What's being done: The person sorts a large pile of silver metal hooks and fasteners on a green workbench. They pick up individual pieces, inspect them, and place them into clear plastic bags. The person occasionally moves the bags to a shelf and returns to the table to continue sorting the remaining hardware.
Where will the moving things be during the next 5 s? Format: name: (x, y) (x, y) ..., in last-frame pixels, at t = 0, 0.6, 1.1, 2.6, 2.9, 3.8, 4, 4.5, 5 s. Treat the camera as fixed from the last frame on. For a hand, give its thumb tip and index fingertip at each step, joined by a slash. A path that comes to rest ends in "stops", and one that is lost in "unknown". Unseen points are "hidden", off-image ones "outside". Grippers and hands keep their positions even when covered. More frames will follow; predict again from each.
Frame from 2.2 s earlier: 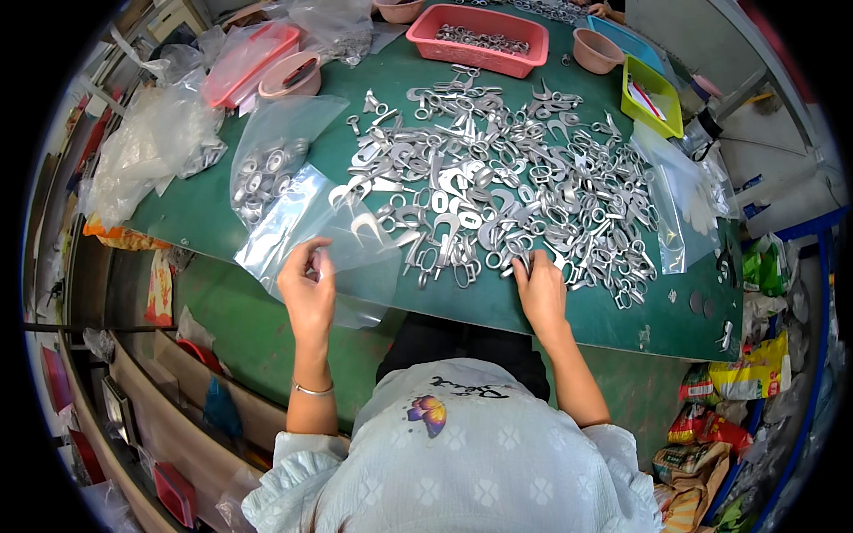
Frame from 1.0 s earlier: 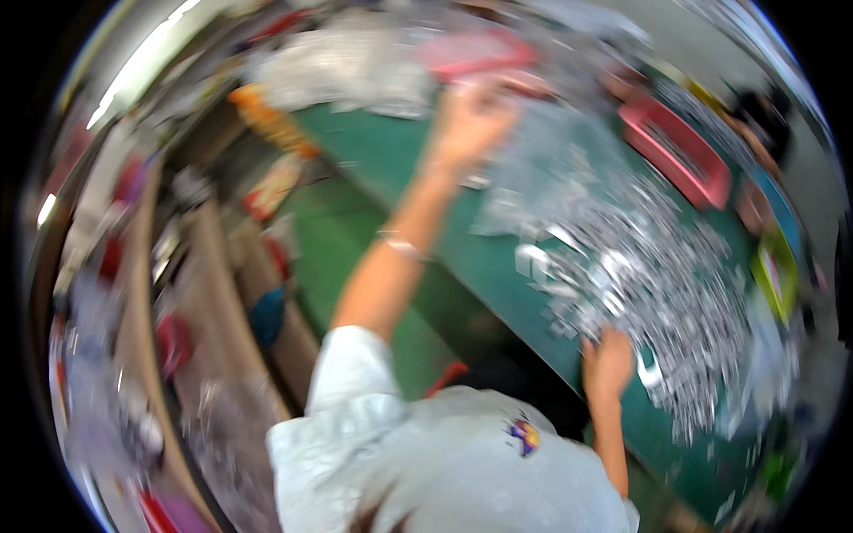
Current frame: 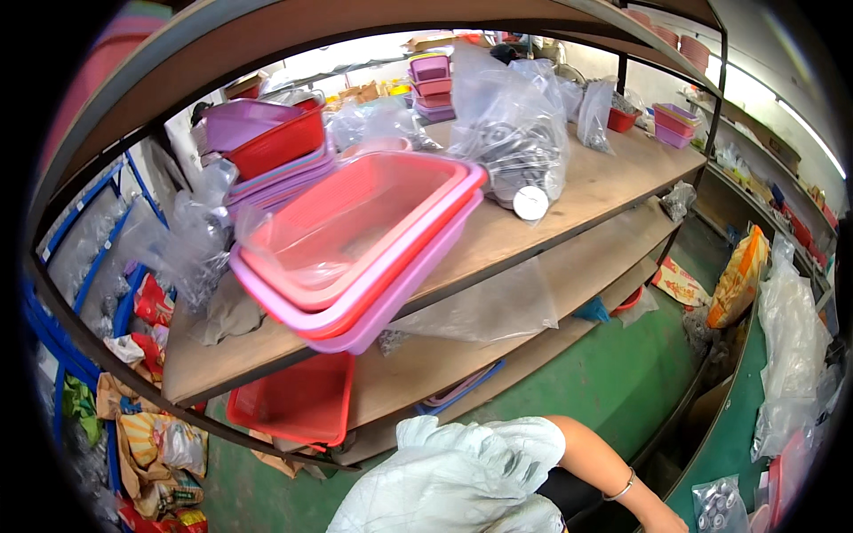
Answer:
clear plastic bag: outside (710, 496) hidden hidden hidden hidden hidden hidden hidden
plastic bag of round metal caps: (720, 506) (723, 502) (726, 497) (721, 363) (688, 231) (601, 154) (593, 160) (584, 173) (570, 188)
left hand: outside outside/(699, 529) (689, 481)/(699, 480) (695, 339)/(689, 368) (660, 226)/(673, 243) (601, 164)/(596, 163) (591, 164)/(585, 165) (572, 169)/(555, 165) (576, 133)/(564, 132)
right hand: (595, 445)/(623, 432) (697, 489)/(708, 487) unknown

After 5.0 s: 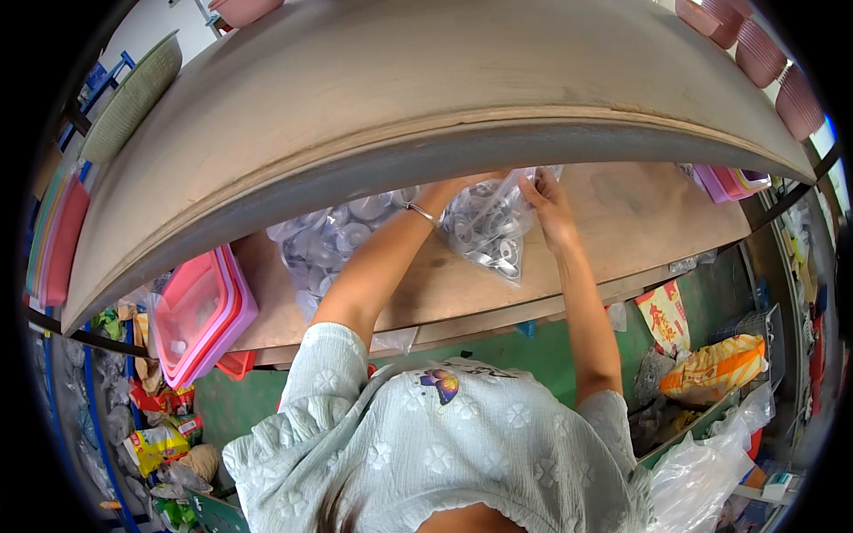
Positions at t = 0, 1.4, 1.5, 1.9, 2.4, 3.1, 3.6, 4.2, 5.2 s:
plastic bag of round metal caps: (488, 224) (469, 211) (467, 213) (472, 205) (454, 208) (426, 209) (396, 230) stops
red plastic stool: (320, 417) (320, 417) (320, 417) (320, 417) (320, 417) (320, 417) (320, 417) (320, 417) (305, 447)
left hand: (507, 164)/(499, 151) (377, 121)/(391, 111) (378, 122)/(390, 112) (384, 140)/(400, 134) (432, 223)/(420, 207) (417, 264)/(395, 243) (358, 423)/(353, 415) (455, 495)/(458, 492) (368, 499)/(366, 493)
right hand: (519, 179)/(518, 171) (403, 216)/(414, 225) (394, 229)/(407, 236) (415, 213)/(431, 220) (497, 192)/(496, 190) (455, 233)/(483, 202) (457, 366)/(456, 362) (401, 368)/(401, 365) (285, 465)/(279, 457)

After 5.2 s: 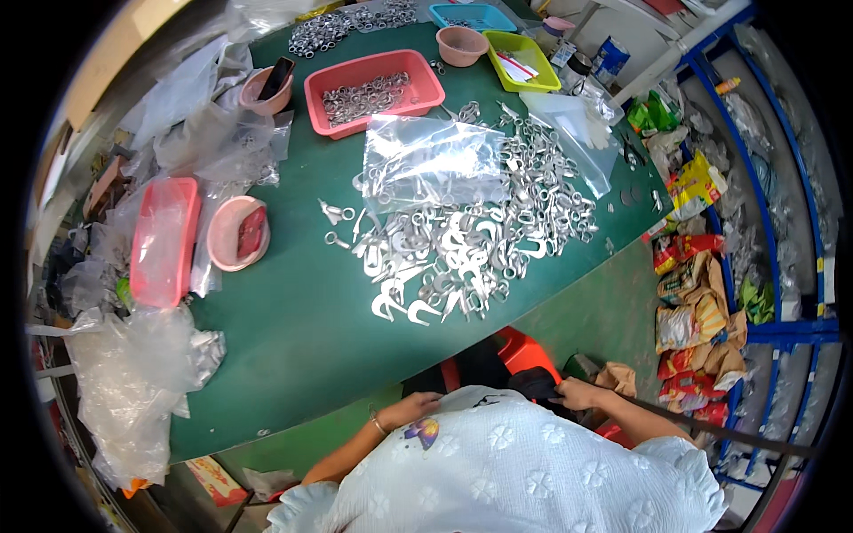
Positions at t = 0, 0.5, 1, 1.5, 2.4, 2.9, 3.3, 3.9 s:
round silver metal cap: hidden hidden hidden hidden (469, 328) outside outside outside
left hand: (438, 406)/(443, 399) (486, 363)/(485, 360) (488, 365)/(481, 356) (503, 356)/(495, 342) (467, 341)/(461, 322) outside outside outside
right hand: (549, 401)/(557, 400) (568, 340)/(575, 337) (555, 324)/(560, 320) (459, 211)/(451, 208) (498, 237)/(496, 218) (477, 334)/(469, 334) (473, 363)/(469, 364) (449, 374)/(444, 373)

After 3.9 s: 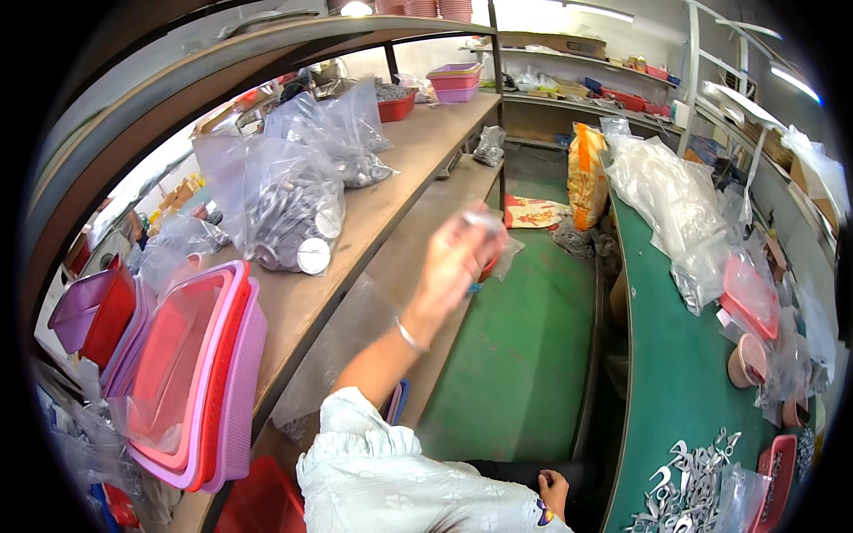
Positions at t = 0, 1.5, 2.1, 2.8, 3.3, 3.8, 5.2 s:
clear plastic bag: (740, 500) (740, 500) (740, 500) (740, 500) (719, 529) (698, 403) (670, 421)
left hand: (461, 214)/(468, 201) (301, 116)/(301, 111) (687, 270)/(698, 248) (699, 494)/(720, 490) (727, 483)/(734, 488) (697, 355)/(709, 353) (614, 455)/(616, 445)
right hand: (541, 478)/(543, 474) (544, 476)/(545, 473) outside (673, 510)/(687, 505) (677, 526)/(685, 518) outside (618, 527)/outside

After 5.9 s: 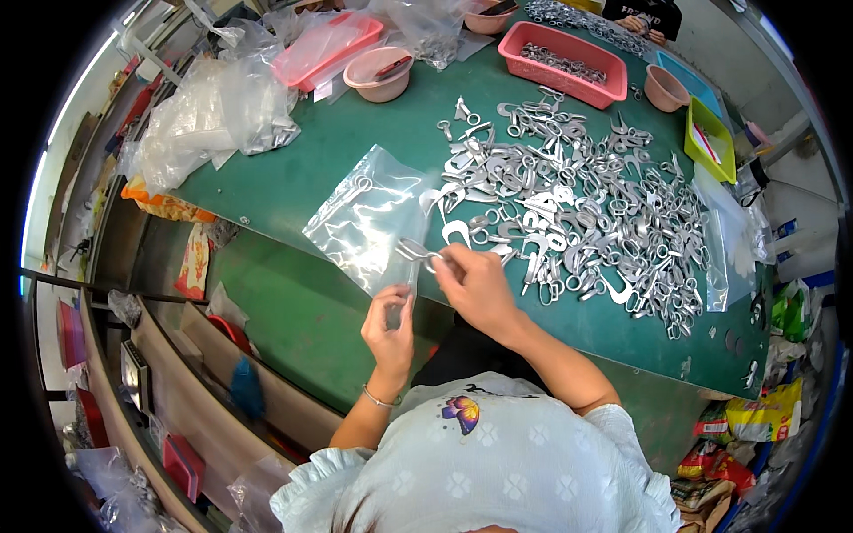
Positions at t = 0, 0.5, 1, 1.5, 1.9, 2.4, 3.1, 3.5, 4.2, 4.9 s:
clear plastic bag: (373, 224) (387, 226) (392, 228) (391, 230) (390, 226) (392, 224) (408, 222) (410, 225) (432, 231) (435, 234)
silver metal eye hook: (418, 255) (441, 281) (421, 257) (387, 245) (387, 245) (387, 245) (387, 245) (387, 245) hidden hidden
silver metal eye hook: hidden hidden hidden hidden hidden hidden (555, 222) (500, 248) (426, 253) hidden
silver metal eye hook: hidden hidden hidden hidden hidden hidden hidden hidden (593, 292) (447, 259)
left hand: (409, 300)/(404, 300) (399, 294)/(393, 290) (408, 303)/(409, 304) (407, 275)/(404, 261) (406, 264)/(403, 260) (396, 265)/(395, 261) (403, 263)/(402, 260) (409, 265)/(409, 262) (413, 277)/(412, 272) (421, 280)/(421, 276)
right hand: (441, 265)/(445, 268) (459, 287)/(470, 291) (430, 262)/(433, 255) (499, 242)/(502, 233) (492, 261)/(497, 259) (512, 220)/(502, 206) (546, 219)/(548, 223) (522, 239)/(518, 242) (593, 289)/(603, 292) (480, 284)/(477, 263)

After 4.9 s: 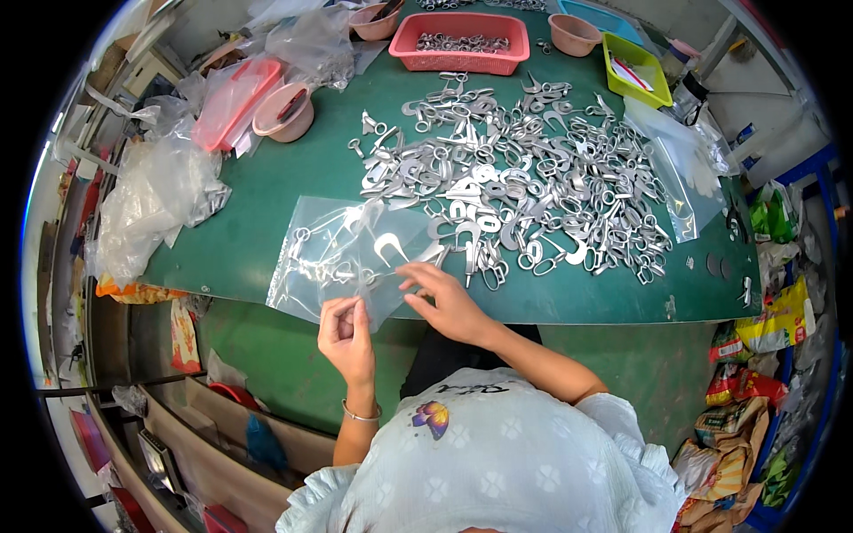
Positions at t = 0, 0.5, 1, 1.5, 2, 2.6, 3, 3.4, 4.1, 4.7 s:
silver metal eye hook: hidden (537, 253) (521, 249) hidden hidden hidden hidden hidden hidden hidden
silver metal eye hook: hidden hidden hidden (543, 214) (360, 273) hidden hidden hidden hidden hidden
silver metal eye hook: hidden hidden hidden hidden hidden hidden hidden hidden (595, 242) (408, 267)
right hand: (416, 290)/(408, 271) (534, 260)/(542, 259) (521, 244)/(518, 250) (536, 219)/(541, 223) (404, 276)/(400, 267) (523, 250)/(526, 252) (445, 286)/(438, 261) (494, 253)/(497, 248) (587, 247)/(591, 245) (429, 260)/(423, 260)

